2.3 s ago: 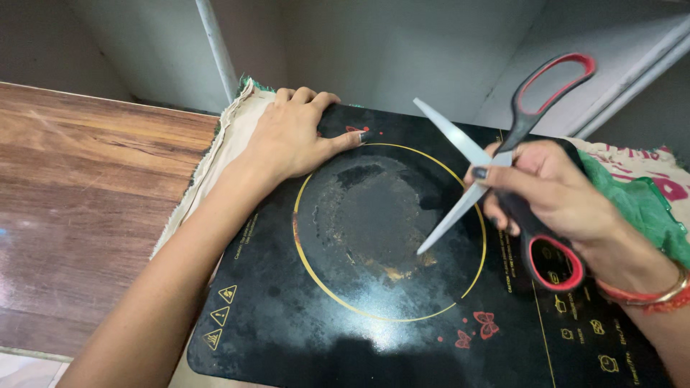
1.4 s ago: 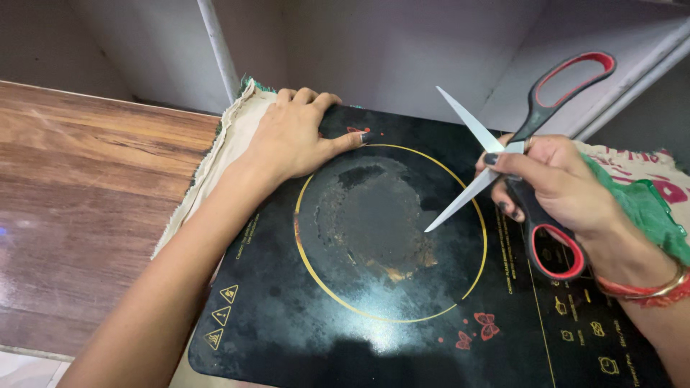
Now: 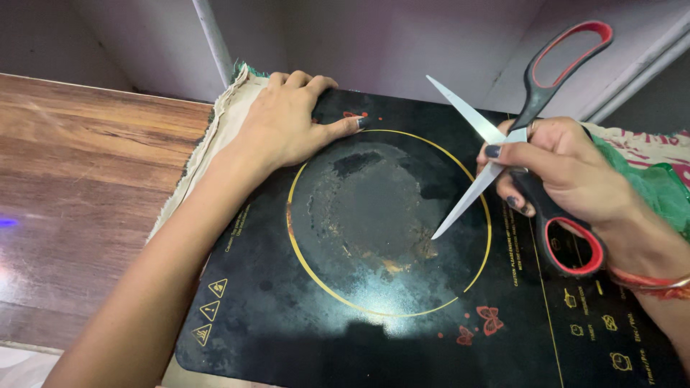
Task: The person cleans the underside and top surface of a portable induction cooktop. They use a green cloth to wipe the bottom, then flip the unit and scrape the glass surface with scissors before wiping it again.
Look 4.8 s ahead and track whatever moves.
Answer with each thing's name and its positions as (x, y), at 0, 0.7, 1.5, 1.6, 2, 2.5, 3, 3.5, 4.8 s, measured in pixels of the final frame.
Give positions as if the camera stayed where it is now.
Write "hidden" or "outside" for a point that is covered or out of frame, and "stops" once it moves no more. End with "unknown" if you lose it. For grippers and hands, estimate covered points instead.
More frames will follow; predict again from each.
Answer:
scissors with red and black handles: (505, 149) (495, 163) (492, 167) (496, 160) (505, 148) (492, 170) (498, 157) (509, 149) (511, 148)

